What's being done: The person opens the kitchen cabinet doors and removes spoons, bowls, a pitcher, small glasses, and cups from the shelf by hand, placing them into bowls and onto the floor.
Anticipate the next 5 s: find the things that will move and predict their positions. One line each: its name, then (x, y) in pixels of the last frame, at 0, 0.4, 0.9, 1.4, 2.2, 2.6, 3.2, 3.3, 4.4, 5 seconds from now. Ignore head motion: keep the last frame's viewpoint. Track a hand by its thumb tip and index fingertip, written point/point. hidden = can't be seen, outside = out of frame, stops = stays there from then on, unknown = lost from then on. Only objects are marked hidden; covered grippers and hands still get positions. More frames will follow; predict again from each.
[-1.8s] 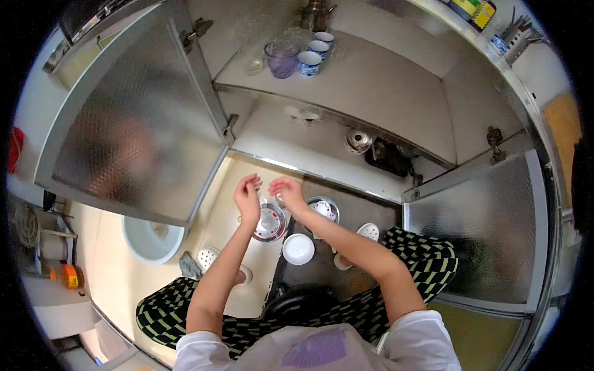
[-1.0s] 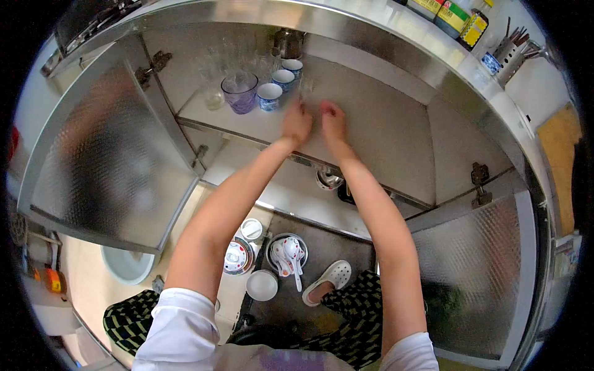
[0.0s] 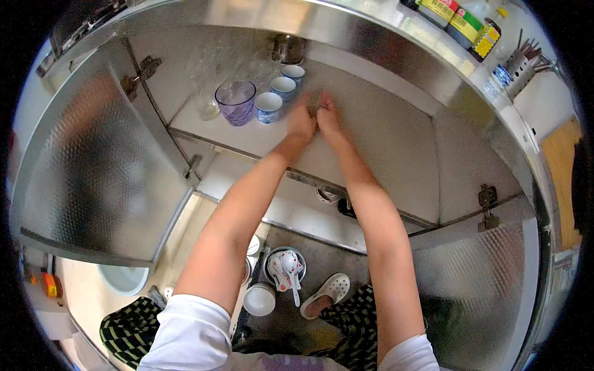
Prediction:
small clear shot glass: (314, 100) (316, 118) (267, 198) (215, 268) (209, 283) stops
left hand: (314, 112)/(303, 94) (311, 124)/(311, 105) (251, 220)/(255, 194) (207, 279)/(209, 268) (206, 285)/(208, 280) (209, 283)/(210, 276) (198, 284)/(196, 281) (193, 281)/(193, 278) (263, 138)/(257, 121) (271, 133)/(265, 119)
right hand: (320, 108)/(322, 93) (323, 125)/(326, 108) (274, 222)/(281, 193) (220, 276)/(221, 265) (210, 287)/(211, 282) (209, 284)/(212, 280) (214, 284)/(212, 283) (212, 283)/(210, 283) (288, 126)/(287, 120) (286, 118)/(285, 109)

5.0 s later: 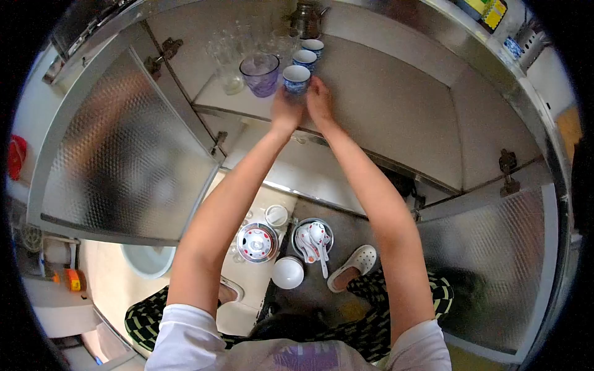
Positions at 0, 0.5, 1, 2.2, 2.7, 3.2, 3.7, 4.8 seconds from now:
blue and white teacup: (296, 79) (294, 93) (223, 197) (228, 207) (233, 208) (233, 210) (222, 214) hidden
left hand: (298, 100)/(291, 88) (280, 128)/(274, 100) (214, 216)/(212, 199) (224, 211)/(224, 208) (229, 213)/(228, 210) (227, 215)/(227, 211) (241, 188)/(242, 182) (299, 87)/(291, 71)
right hand: (312, 85)/(310, 77) (318, 103)/(312, 92) (247, 200)/(243, 190) (237, 204)/(236, 202) (241, 208)/(240, 203) (241, 208)/(242, 200) (256, 196)/(251, 192) (326, 80)/(323, 78)

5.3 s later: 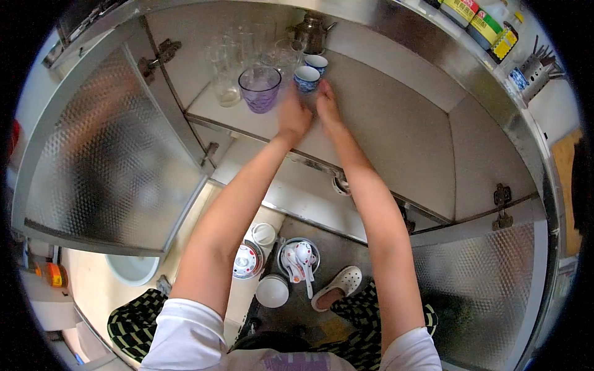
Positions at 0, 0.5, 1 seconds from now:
blue and white teacup: (307, 79) (306, 87) (306, 114)
left hand: (302, 107)/(295, 83) (300, 105)/(293, 85) (291, 127)/(291, 106)
right hand: (314, 93)/(320, 79) (321, 90)/(319, 80) (327, 122)/(321, 114)

